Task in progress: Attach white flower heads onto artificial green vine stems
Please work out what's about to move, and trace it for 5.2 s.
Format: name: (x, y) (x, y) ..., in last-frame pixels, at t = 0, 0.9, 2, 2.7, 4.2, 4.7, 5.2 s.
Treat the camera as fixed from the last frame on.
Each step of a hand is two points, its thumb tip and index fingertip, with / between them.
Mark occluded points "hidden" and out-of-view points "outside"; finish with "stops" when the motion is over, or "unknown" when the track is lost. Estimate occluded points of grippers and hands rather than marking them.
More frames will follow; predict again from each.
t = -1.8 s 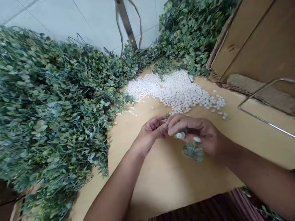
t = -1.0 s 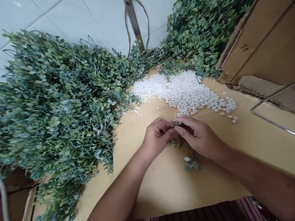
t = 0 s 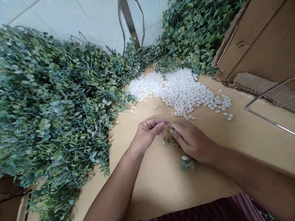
small white flower head: (166, 125) (170, 127) (170, 128) (172, 130) hidden hidden hidden
left hand: (168, 124)/(168, 124) (172, 127)/(169, 126) (171, 128)/(168, 126) (178, 131)/(172, 130) (123, 110)/(126, 100) (106, 89)/(110, 91) (104, 82)/(101, 83)
right hand: (171, 130)/(174, 139) (172, 130)/(180, 140) (174, 130)/(187, 140) (175, 130)/(186, 140) unknown

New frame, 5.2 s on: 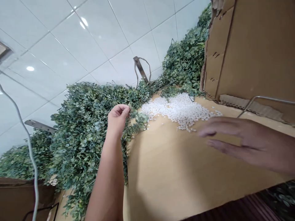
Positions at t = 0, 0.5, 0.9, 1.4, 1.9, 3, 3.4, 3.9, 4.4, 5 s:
green vine sprig with looped stem: (137, 122) (178, 139) (188, 132) (190, 138) (200, 145) (206, 155) (204, 156) (204, 149) (205, 146) (204, 149)
small green vine sprig: hidden (167, 142) (176, 147) (166, 140) (175, 119) stops
left hand: (131, 109)/(129, 109) (172, 124)/(168, 122) (181, 143)/(178, 140) (169, 139)/(168, 142) (148, 129)/(146, 128) (180, 132)/(182, 130) (178, 126)/(178, 128) (180, 130)/(181, 130) (190, 133)/(192, 131) (195, 140)/(193, 136)

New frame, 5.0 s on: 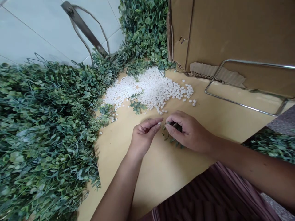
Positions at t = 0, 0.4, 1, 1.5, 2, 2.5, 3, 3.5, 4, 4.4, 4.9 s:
green vine sprig with looped stem: (173, 134) (174, 134) (174, 136) (174, 135) (174, 135) (174, 136) (175, 136) (175, 136) (176, 135) (177, 128) (174, 128)
small white flower head: (159, 123) (162, 123) (163, 124) (164, 123) (163, 123) (164, 124) (164, 124) (165, 124) (166, 124) (171, 111) (170, 116)
left hand: (164, 126)/(163, 120) (166, 126)/(164, 122) (166, 125)/(163, 123) (166, 124)/(163, 123) (165, 124)/(164, 122) (165, 124)/(164, 123) (166, 124)/(165, 123) (169, 124)/(166, 123) (170, 125)/(166, 124) (168, 126)/(164, 118) (171, 122)/(169, 123)
right hand: (167, 126)/(169, 130) (169, 125)/(170, 129) (169, 125)/(173, 131) (170, 125)/(174, 130) (170, 125)/(173, 131) (169, 125)/(174, 131) (170, 125)/(174, 130) (170, 125)/(172, 130) (169, 125)/(170, 130) (172, 113)/(173, 118) (169, 122)/(171, 121)

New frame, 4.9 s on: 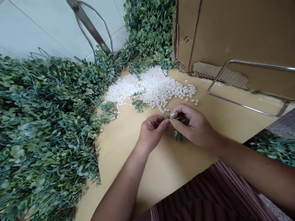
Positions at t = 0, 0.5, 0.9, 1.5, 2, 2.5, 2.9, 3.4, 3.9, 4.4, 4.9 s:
green vine sprig with looped stem: (176, 126) (174, 123) (177, 123) (179, 122) (182, 121) (183, 122) (183, 122) (183, 122) (182, 121) (181, 122) (183, 119)
small white flower head: (172, 115) (169, 119) (174, 114) (174, 112) (177, 110) (178, 111) (178, 112) (178, 113) (179, 114) (179, 114) (186, 108)
small white flower head: hidden hidden hidden (161, 110) (169, 114) (169, 115) (170, 115) (170, 115) (168, 114) (170, 116) hidden
left hand: (173, 120)/(171, 121) (171, 121)/(169, 121) (160, 115)/(164, 110) (161, 110)/(161, 108) (173, 116)/(170, 113) (174, 117)/(170, 114) (175, 117)/(172, 113) (175, 117)/(172, 114) (172, 116)/(168, 113) (173, 117)/(170, 114) (173, 117)/(171, 114)
right hand: (171, 120)/(173, 119) (171, 123)/(167, 122) (172, 120)/(179, 126) (171, 118)/(176, 126) (174, 117)/(178, 125) (176, 117)/(183, 126) (176, 117)/(186, 125) (178, 117)/(185, 126) (176, 116)/(176, 124) (174, 118)/(175, 125) (176, 112)/(178, 118)

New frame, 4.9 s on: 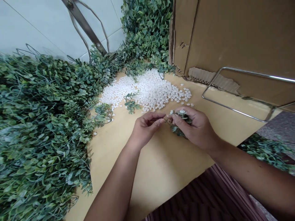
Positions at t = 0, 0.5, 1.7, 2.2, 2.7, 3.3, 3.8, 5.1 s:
green vine sprig with looped stem: (179, 123) (176, 122) (177, 126) (189, 120) (183, 125) (184, 125) (184, 126) (186, 124)
small white flower head: (182, 112) (174, 114) (181, 116) (195, 109) (183, 119) (183, 118) (184, 119) (187, 120)
small white flower head: hidden hidden (174, 116) (186, 109) (177, 118) (177, 118) (178, 119) (180, 119)
left hand: (170, 121)/(168, 118) (169, 118)/(164, 116) (167, 117)/(166, 116) (166, 117)/(171, 118) (169, 119)/(166, 116) (175, 120)/(174, 117) (171, 120)/(167, 118) (175, 123)/(169, 120)
right hand: (172, 116)/(174, 122) (168, 125)/(171, 122) (172, 123)/(169, 123) (179, 113)/(179, 114) (174, 121)/(173, 126) (174, 120)/(174, 125) (175, 122)/(176, 126) (177, 122)/(181, 127)

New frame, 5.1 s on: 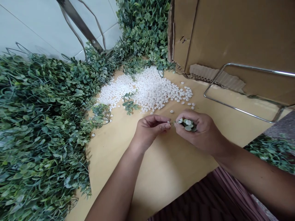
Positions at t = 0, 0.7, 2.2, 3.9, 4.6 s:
small green vine sprig: (130, 104) (130, 104) (130, 104) (130, 104) (137, 85)
left hand: (175, 125)/(169, 122) (175, 125)/(169, 122) (177, 127)/(169, 124) (174, 120)/(173, 124) (172, 119)/(174, 120)

